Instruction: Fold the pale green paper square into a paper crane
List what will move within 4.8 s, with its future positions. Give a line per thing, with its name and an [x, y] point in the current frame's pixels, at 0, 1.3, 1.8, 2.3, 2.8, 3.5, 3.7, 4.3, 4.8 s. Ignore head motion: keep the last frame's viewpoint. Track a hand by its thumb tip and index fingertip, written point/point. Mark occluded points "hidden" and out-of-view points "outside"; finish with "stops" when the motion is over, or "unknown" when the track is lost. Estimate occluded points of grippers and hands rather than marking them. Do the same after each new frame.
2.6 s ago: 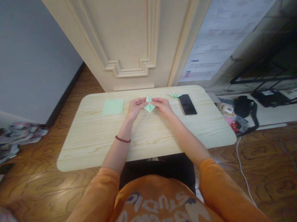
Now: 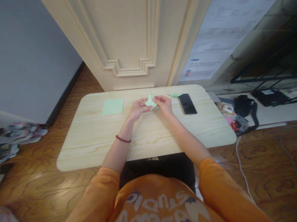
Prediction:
partly folded pale green origami paper: [150, 102] [150, 102] [149, 103] [151, 106] [151, 108] stops
left hand: [153, 107]/[150, 100] [153, 107]/[150, 99] [153, 105]/[148, 99] [155, 107]/[151, 104] [155, 105]/[151, 105] stops

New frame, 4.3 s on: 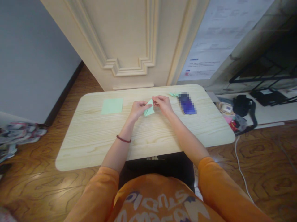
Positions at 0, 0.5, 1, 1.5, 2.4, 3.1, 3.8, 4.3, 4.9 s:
left hand: [154, 105]/[150, 106] [154, 105]/[150, 106] [153, 105]/[150, 106] [154, 103]/[150, 106] [150, 101]/[147, 102] [150, 100]/[146, 102] [150, 99]/[147, 100] [152, 101]/[148, 101] [149, 100]/[147, 100]
right hand: [151, 97]/[153, 101] [150, 97]/[152, 102] [149, 98]/[153, 103] [150, 99]/[153, 103] [148, 101]/[151, 103] [148, 102]/[151, 104] [148, 100]/[151, 101] [150, 102]/[151, 100] [149, 104]/[151, 99]

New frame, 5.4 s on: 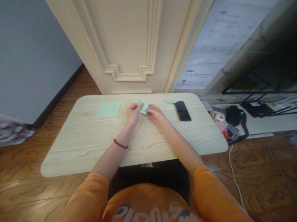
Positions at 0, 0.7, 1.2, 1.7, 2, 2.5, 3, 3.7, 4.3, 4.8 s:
partly folded pale green origami paper: [143, 107] [143, 108] [145, 110] [146, 111] [147, 111] [150, 109] [149, 107] [146, 109] stops
left hand: [143, 103]/[141, 104] [144, 103]/[141, 104] [145, 107]/[144, 106] [145, 108]/[146, 108] [145, 109]/[144, 109] [139, 107]/[139, 107] [150, 108]/[147, 107] [147, 108]/[145, 107] [143, 106]/[144, 105] [143, 107]/[144, 105]
right hand: [145, 110]/[147, 107] [144, 107]/[146, 108] [147, 110]/[149, 111] [147, 109]/[145, 108] [148, 109]/[145, 108] [152, 107]/[150, 106] [151, 106]/[152, 105] stops

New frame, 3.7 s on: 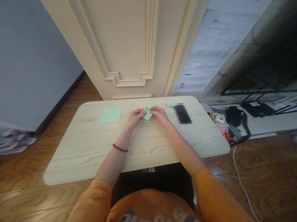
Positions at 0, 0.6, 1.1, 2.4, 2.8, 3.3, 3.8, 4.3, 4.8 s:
left hand: [147, 113]/[145, 111] [144, 111]/[145, 109] [144, 112]/[144, 110] [147, 109]/[143, 107] [148, 109]/[144, 107] [148, 110]/[144, 107] [148, 109]/[145, 108] [147, 110]/[144, 108] [143, 108]/[139, 101]

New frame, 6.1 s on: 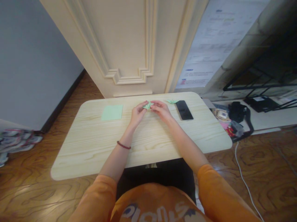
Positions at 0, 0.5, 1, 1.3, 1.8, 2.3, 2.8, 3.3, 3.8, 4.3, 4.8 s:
partly folded pale green origami paper: [148, 107] [148, 107] [150, 108] [150, 109] [149, 110] [149, 108] [150, 109] [146, 109] [146, 113] stops
left hand: [148, 109]/[149, 103] [146, 105]/[149, 103] [148, 109]/[150, 104] [150, 108]/[151, 104] [148, 110]/[149, 108] [149, 110]/[151, 109] [148, 107]/[148, 106] [149, 108]/[146, 107] [149, 108]/[147, 110] [148, 107]/[146, 108] [146, 106]/[145, 106]
right hand: [150, 106]/[151, 103] [150, 107]/[151, 103] [152, 108]/[151, 103] [151, 106]/[152, 104] [151, 109]/[150, 107] [153, 108]/[152, 107] [151, 106]/[149, 107] [149, 106]/[149, 106] [147, 111]/[148, 109] stops

